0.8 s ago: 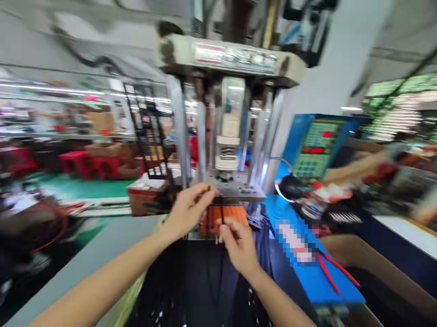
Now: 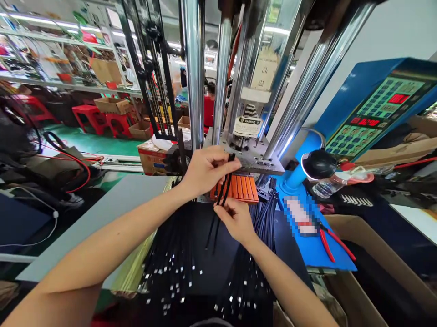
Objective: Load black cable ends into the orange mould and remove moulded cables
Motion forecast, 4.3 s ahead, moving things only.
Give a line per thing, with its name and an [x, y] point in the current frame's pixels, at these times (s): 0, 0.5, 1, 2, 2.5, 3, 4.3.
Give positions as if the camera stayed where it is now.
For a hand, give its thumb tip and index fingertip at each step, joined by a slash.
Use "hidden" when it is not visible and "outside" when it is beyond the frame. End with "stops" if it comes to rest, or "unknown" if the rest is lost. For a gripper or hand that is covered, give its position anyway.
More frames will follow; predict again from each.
black flat cable: [221, 191] [243, 187] [226, 184] [228, 189] stops
black flat cable: [226, 191] [245, 191] [231, 183] [233, 189] stops
left hand: [242, 164]/[225, 176] [238, 185]/[237, 180] [226, 207]/[233, 197] [206, 183]/[204, 184] [197, 202]/[195, 204] [202, 187]/[199, 183] [244, 186]/[246, 184]
right hand: [216, 207]/[217, 214] [232, 175]/[236, 182] [228, 177]/[231, 182] [263, 201]/[268, 206] unknown

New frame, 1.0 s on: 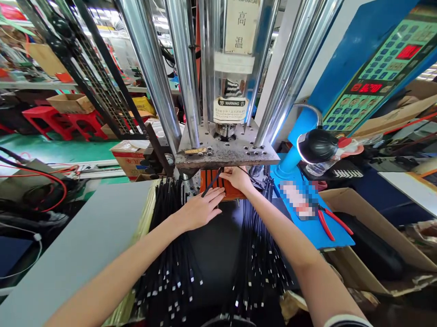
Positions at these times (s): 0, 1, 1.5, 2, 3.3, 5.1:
black flat cable: hidden hidden hidden hidden [249, 183] [232, 184]
black flat cable: hidden hidden hidden hidden [253, 193] [237, 183]
left hand: [220, 208]/[225, 195] [194, 184]/[192, 184] [187, 205]/[186, 207] [186, 193]/[182, 190] [236, 185]/[237, 181] [160, 194]/[158, 197]
right hand: [218, 173]/[222, 178] [259, 192]/[265, 196] unknown

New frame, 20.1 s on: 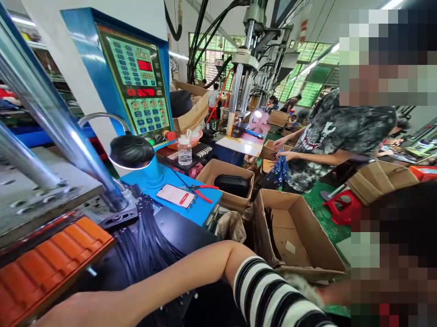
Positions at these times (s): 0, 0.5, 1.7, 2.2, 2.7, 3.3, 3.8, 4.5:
black flat cable: hidden hidden hidden hidden [109, 262] outside outside outside

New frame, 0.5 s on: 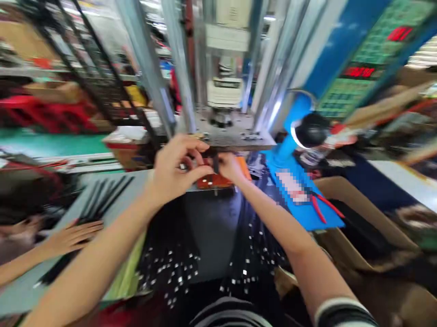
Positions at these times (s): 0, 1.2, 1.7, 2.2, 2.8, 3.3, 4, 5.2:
black flat cable: [213, 163] [198, 175] stops
black flat cable: [217, 164] [205, 175] stops
black flat cable: hidden hidden hidden [160, 190] [148, 178] [181, 181] [213, 158] [211, 174]
black flat cable: hidden hidden hidden [240, 185] [198, 194] [194, 183] [221, 158] [219, 175]

